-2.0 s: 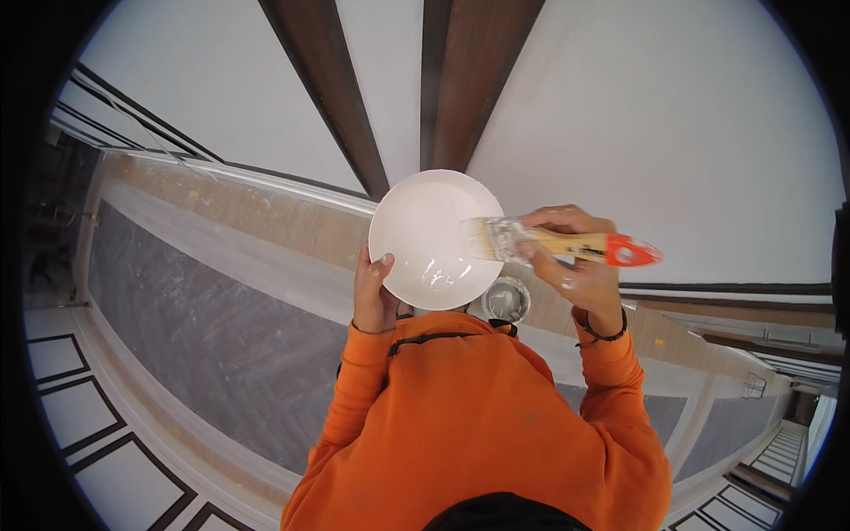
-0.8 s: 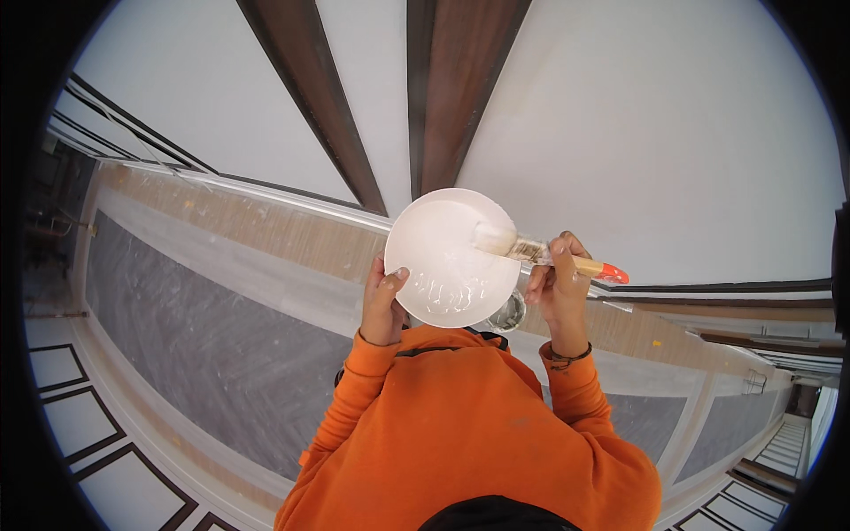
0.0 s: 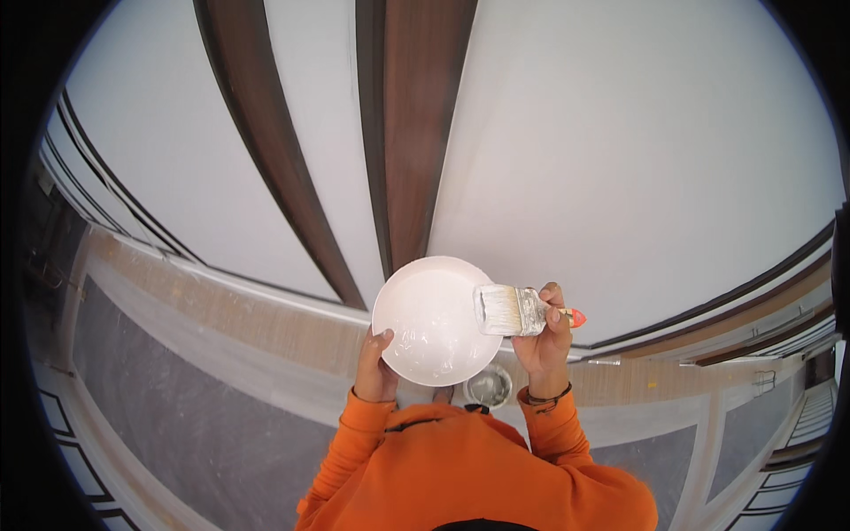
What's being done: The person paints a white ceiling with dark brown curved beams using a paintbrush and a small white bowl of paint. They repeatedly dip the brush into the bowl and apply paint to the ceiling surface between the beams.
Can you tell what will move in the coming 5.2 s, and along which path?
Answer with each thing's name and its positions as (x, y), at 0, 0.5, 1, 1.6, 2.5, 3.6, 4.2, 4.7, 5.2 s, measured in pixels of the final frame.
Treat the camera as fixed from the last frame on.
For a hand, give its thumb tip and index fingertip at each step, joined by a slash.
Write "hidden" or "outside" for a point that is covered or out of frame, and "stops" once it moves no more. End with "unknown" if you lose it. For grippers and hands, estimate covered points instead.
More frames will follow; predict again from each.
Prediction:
white paint bowl: (437, 321) (431, 324) (396, 338) (392, 339) (383, 339) (377, 332) (375, 335) stops
paintbrush with red-tipped wooden handle: (529, 312) (554, 230) (545, 192) (549, 178) (537, 208) (580, 95) (553, 172) (538, 170) (567, 124)
left hand: (387, 329)/(400, 310) (385, 340)/(388, 318) (352, 357)/(362, 339) (349, 356)/(358, 337) (338, 360)/(347, 340) (333, 351)/(341, 335) (333, 359)/(342, 342) stops
right hand: (558, 312)/(545, 293) (545, 230)/(551, 200) (533, 191)/(535, 162) (531, 166)/(525, 137) (516, 201)/(509, 177) (552, 89)/(552, 69) (527, 169)/(524, 148) (518, 164)/(514, 142) (542, 118)/(543, 95)

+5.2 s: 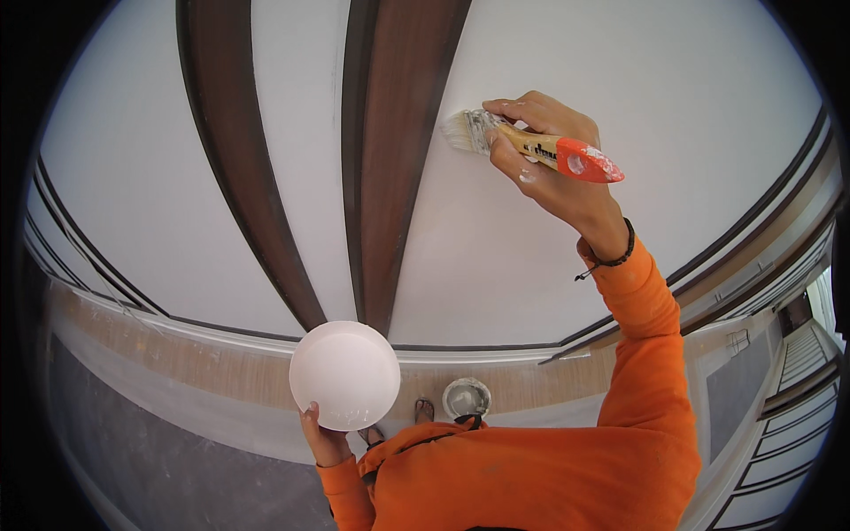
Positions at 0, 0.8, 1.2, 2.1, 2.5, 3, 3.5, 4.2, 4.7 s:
paintbrush with red-tipped wooden handle: (522, 142) outside (537, 191) (493, 202) (533, 137) (587, 20) outside outside (568, 53)
left hand: (308, 402)/(312, 381) (311, 401)/(315, 381) (308, 403)/(312, 384) (316, 402)/(314, 379) (312, 399)/(316, 380) (311, 397)/(316, 379) (320, 393)/(322, 374) stops
right hand: (497, 138)/(496, 114) outside (507, 180)/(506, 152) (477, 196)/(471, 168) (503, 130)/(497, 103) (550, 20)/(545, 1) outside outside (546, 59)/(537, 43)

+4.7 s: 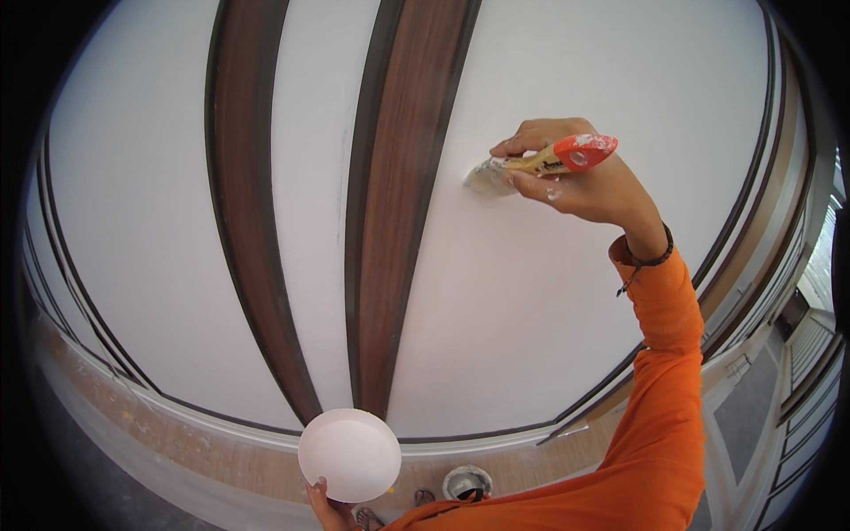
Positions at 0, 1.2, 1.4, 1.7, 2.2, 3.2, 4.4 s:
white paint bowl: (349, 455) (345, 454) (345, 453) (345, 452) (349, 447) (368, 454) (370, 450)
paintbrush with red-tipped wooden handle: (531, 165) (526, 29) outside outside (492, 132) (393, 421) (426, 417)
right hand: (513, 175)/(505, 158) (505, 25)/(504, 19) outside outside unknown

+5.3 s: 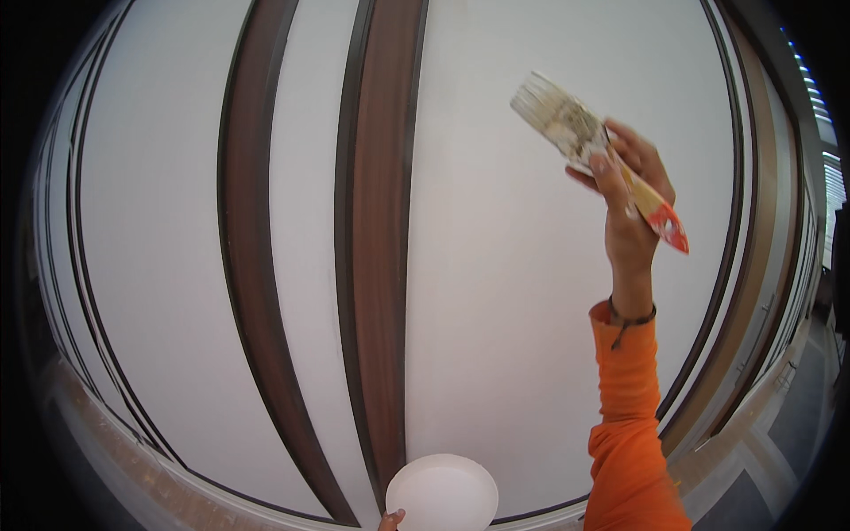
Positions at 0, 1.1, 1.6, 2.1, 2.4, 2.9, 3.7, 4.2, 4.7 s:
white paint bowl: (442, 495) (458, 485) (459, 492) (459, 493) (451, 496) (441, 502) (445, 504) (443, 505) hidden
paintbrush with red-tipped wooden handle: (600, 159) (524, 77) (498, 93) (497, 32) (494, 79) (479, 29) (472, 51) stops
left hand: (394, 515)/(409, 508) (416, 508)/(422, 500) (416, 513)/(416, 505) (415, 512)/(417, 503) (409, 515)/(414, 505) (396, 517)/(404, 508) stops
right hand: (597, 150)/(602, 125) (518, 82)/(506, 71) (503, 95)/(485, 83) (506, 39)/(485, 27) (502, 80)/(480, 72) (471, 23)/(465, 23) (488, 42)/(478, 40) (495, 48)/(484, 45) (491, 57)/(479, 51)

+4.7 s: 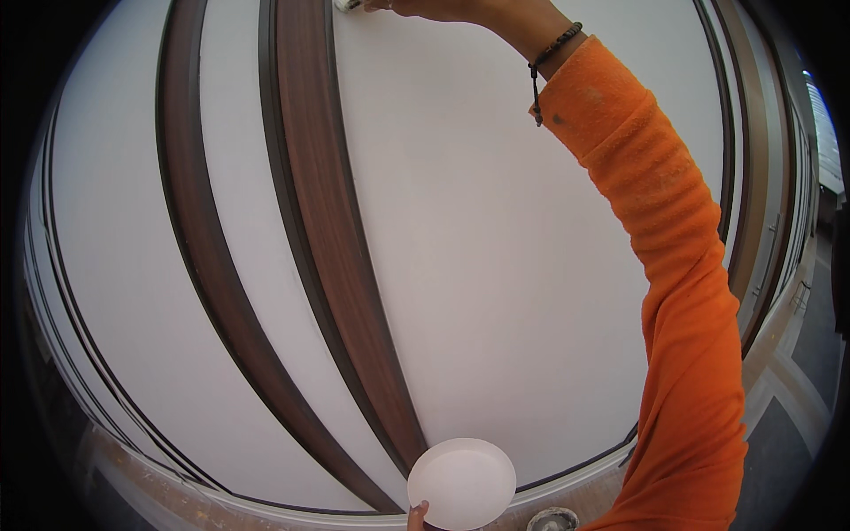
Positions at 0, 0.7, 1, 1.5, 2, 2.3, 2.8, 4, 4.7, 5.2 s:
paintbrush with red-tipped wooden handle: (357, 4) (362, 1) (356, 3) outside outside outside outside (408, 23) (399, 54) (387, 87)
right hand: outside (369, 9)/(359, 6) (372, 6)/(358, 3) outside outside outside outside (404, 31)/(384, 23) (391, 50)/(372, 44) (369, 100)/(378, 84)

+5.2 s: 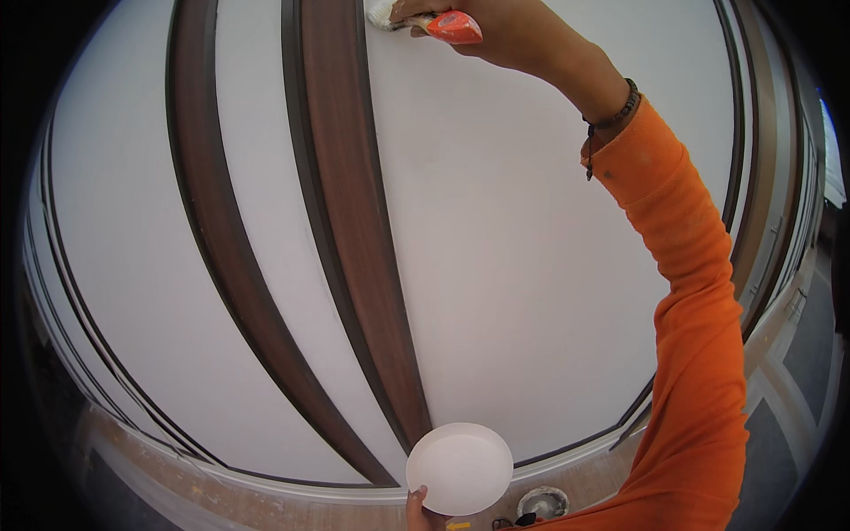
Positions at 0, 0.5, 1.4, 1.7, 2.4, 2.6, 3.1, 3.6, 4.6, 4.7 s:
white paint bowl: hidden hidden (457, 469) (456, 469) (458, 469) (459, 465) (468, 465) (473, 473) (423, 479) (419, 479)
paintbrush with red-tipped wooden handle: (421, 21) (464, 65) outside outside (456, 132) (472, 238) (523, 397) (537, 410) (523, 418) (522, 417)
right hand: (399, 32)/(409, 19) (448, 61)/(431, 51) outside outside (458, 126)/(437, 117) (478, 231)/(456, 219) (519, 398)/(516, 383) (540, 407)/(533, 397) (527, 417)/(520, 404) (525, 418)/(518, 404)

